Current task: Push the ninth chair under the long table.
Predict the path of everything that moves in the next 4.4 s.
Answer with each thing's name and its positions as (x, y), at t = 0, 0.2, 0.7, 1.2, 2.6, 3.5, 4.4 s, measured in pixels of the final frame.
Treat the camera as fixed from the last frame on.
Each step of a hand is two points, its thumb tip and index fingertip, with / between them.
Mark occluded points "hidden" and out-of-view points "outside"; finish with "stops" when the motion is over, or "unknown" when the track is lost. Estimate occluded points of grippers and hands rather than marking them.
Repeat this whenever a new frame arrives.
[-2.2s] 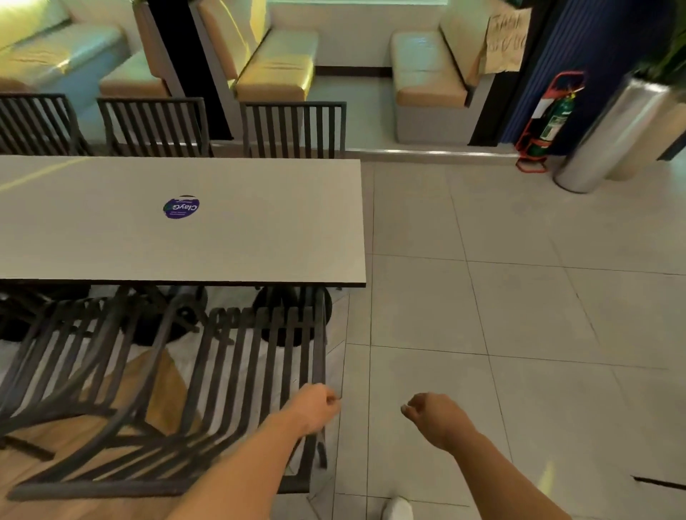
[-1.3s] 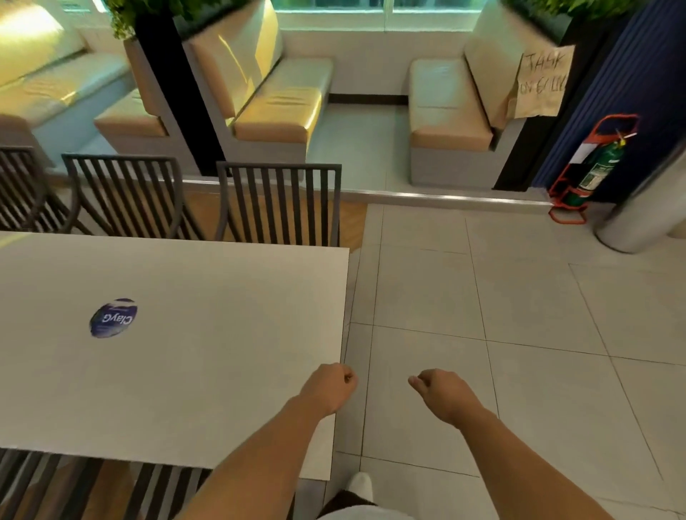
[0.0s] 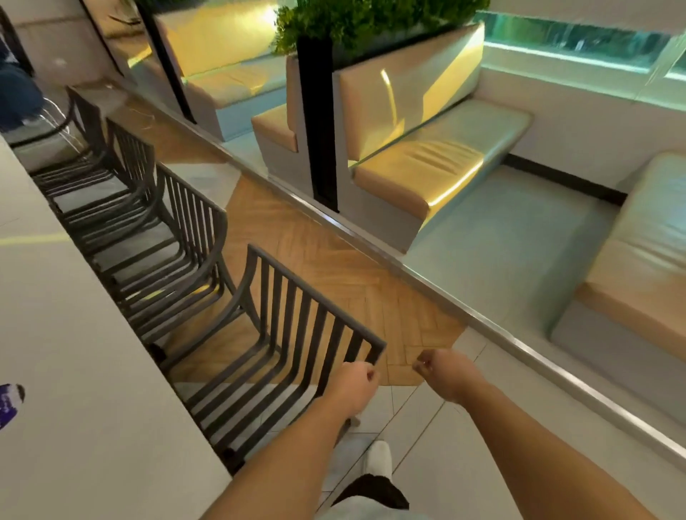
dark slatted armchair: (273, 359) (273, 359) (273, 359) (273, 359) (274, 351) (281, 358) (259, 385)
left hand: (378, 374)/(379, 378) (379, 321)/(378, 328) (355, 263)/(358, 273) (337, 242)/(341, 252) (318, 280)/(323, 285) (345, 315)/(335, 320) (322, 341)/(310, 350)
right hand: (413, 361)/(419, 362) (416, 307)/(421, 310) (395, 250)/(398, 254) (360, 219)/(365, 224) (281, 251)/(268, 261) (290, 258)/(281, 268) (255, 278)/(249, 291)

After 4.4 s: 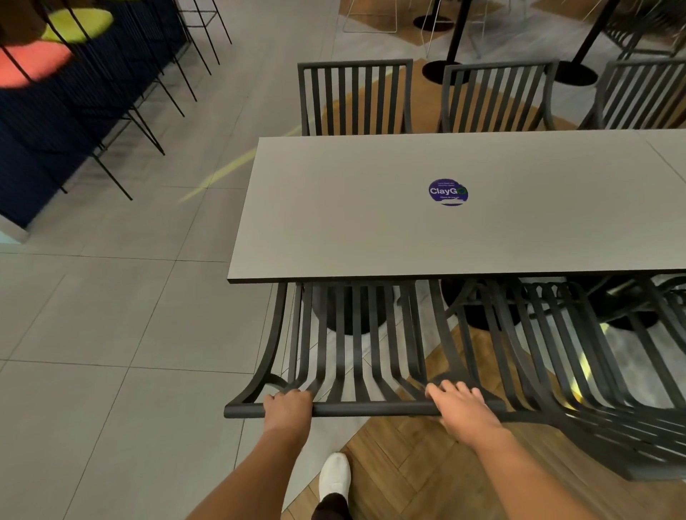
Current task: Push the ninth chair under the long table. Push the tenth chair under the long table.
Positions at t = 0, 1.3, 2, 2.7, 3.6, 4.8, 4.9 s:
dark slatted armchair: (568, 370) (568, 370) (568, 370) (570, 379) (575, 383) (585, 357) (588, 357)
left hand: (295, 414)/(303, 397) (417, 404)/(406, 384) (684, 453)/(667, 451) outside/(677, 403) outside/(682, 436) (674, 405)/(662, 387) (678, 405)/(665, 387)
right hand: (441, 412)/(426, 392) (485, 399)/(490, 390) outside outside outside outside outside

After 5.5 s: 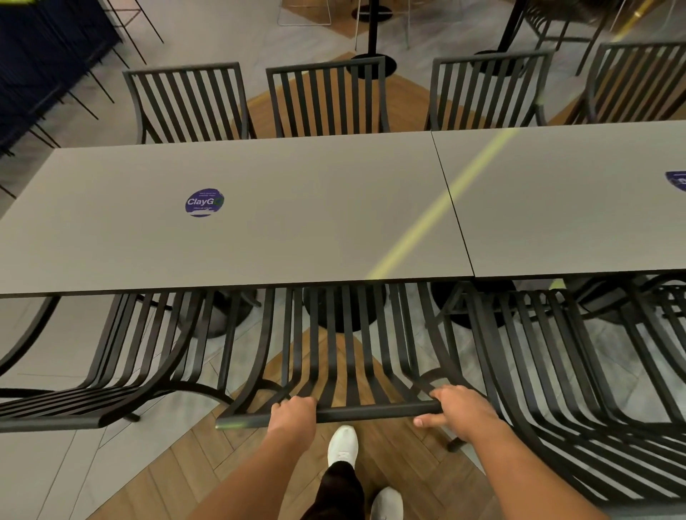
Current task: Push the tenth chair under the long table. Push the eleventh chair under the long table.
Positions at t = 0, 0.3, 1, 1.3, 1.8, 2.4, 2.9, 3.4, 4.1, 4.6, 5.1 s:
dark slatted armchair: (348, 362) (357, 346) stops
dark slatted armchair: (579, 386) (579, 386) (579, 386) (579, 386) (579, 386) (575, 393) (580, 387) (575, 359) (579, 357) (593, 342) (593, 342)
left hand: (309, 425)/(316, 408) (366, 404)/(362, 378) (565, 429)/(561, 437) (641, 475)/(633, 479) outside outside/(674, 481) (682, 482)/(677, 450) (649, 418)/(645, 395) (663, 423)/(651, 399) outside outside
right hand: (412, 418)/(432, 401) (434, 381)/(444, 380) outside/(679, 477) outside outside outside outside outside outside outside outside

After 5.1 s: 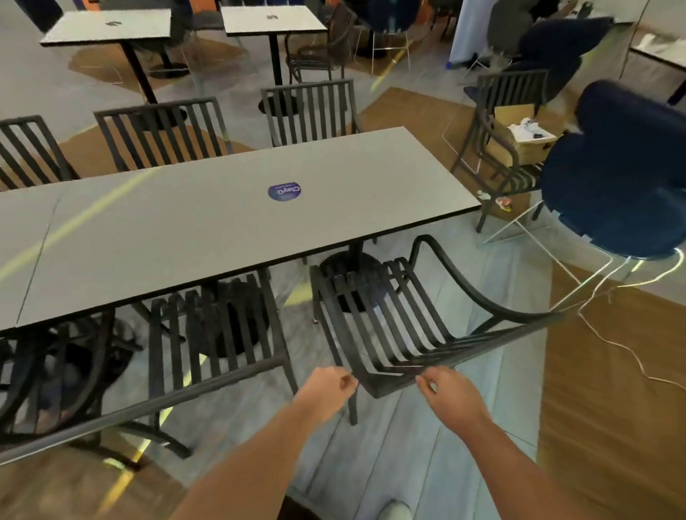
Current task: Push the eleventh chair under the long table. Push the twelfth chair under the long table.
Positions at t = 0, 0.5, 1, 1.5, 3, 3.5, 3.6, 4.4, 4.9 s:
dark slatted armchair: (407, 322) (407, 322) (410, 326) (414, 327) (423, 283) (433, 275) (412, 191) stops
left hand: (351, 380)/(349, 389) (427, 358)/(420, 370) (446, 352)/(431, 356) (433, 375)/(427, 354) (426, 326)/(418, 300) (454, 297)/(428, 284) (458, 281)/(432, 276) (531, 195)/(523, 206) (485, 160)/(485, 172)
right hand: (421, 377)/(425, 389) (499, 370)/(500, 374) (495, 334)/(497, 325) (509, 346)/(507, 334) (488, 290)/(488, 283) (493, 279)/(492, 276) (495, 265)/(496, 267) (551, 187)/(551, 193) (505, 144)/(507, 149)

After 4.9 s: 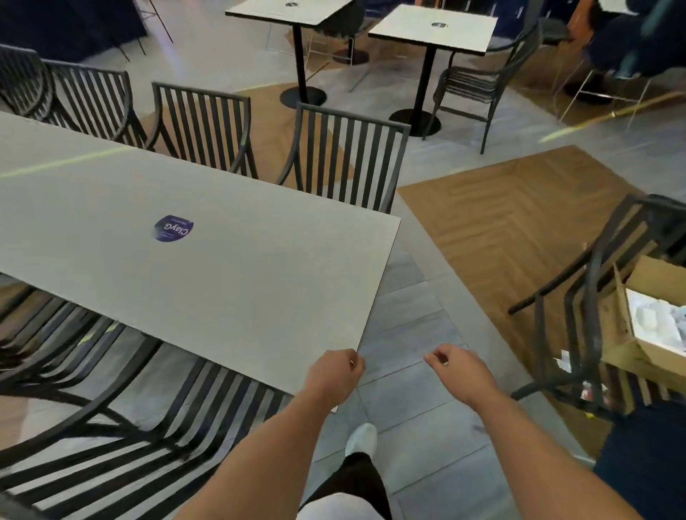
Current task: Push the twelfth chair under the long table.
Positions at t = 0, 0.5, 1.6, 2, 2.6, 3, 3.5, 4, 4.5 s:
dark slatted armchair: (345, 163) (345, 163) (345, 163) (345, 163) (345, 163) (345, 163) (345, 163) (341, 169) (342, 190)
left hand: (363, 353)/(357, 368) (402, 228)/(397, 242) (396, 118)/(398, 127) (375, 106)/(378, 115) (382, 105)/(388, 111) (377, 107)/(381, 115) (358, 108)/(362, 114) (360, 107)/(359, 117) (378, 126)/(368, 135)
right hand: (428, 350)/(435, 359) (469, 222)/(474, 233) (431, 93)/(435, 98) (404, 79)/(407, 84) (384, 80)/(387, 83) (369, 83)/(369, 88) (344, 88)/(342, 93) (334, 100)/(327, 106) (327, 116)/(325, 124)

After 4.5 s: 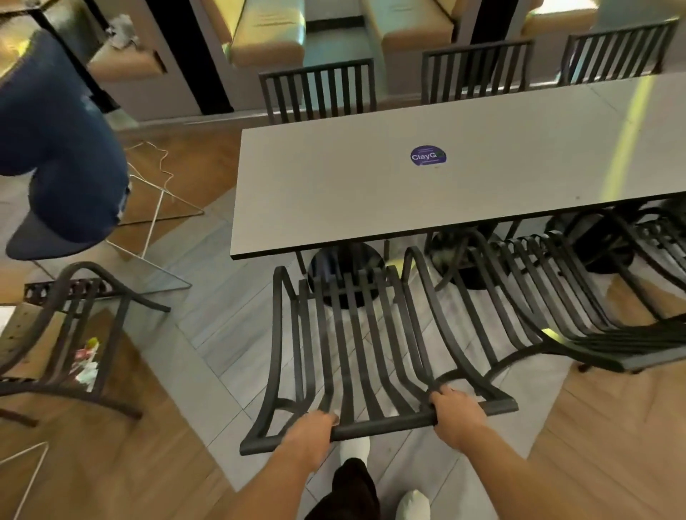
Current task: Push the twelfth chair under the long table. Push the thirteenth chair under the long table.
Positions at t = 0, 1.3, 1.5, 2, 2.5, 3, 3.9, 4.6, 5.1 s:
dark slatted armchair: (359, 365) (358, 320) (357, 321) (352, 315) (343, 309) stops
dark slatted armchair: (557, 300) (557, 300) (557, 300) (557, 300) (557, 300) (557, 300) (590, 303) (585, 300) (574, 284)
left hand: (321, 440)/(337, 419) (313, 354)/(334, 332) (313, 355)/(334, 333) (349, 345)/(345, 335) (460, 322)/(452, 326) (640, 371)/(626, 360) (677, 339)/(641, 338) (622, 339)/(621, 326) (602, 304)/(602, 291)
right hand: (439, 415)/(432, 399) (416, 333)/(414, 328) (415, 334)/(414, 328) (412, 337)/(410, 325) (538, 350)/(535, 344) outside outside outside outside

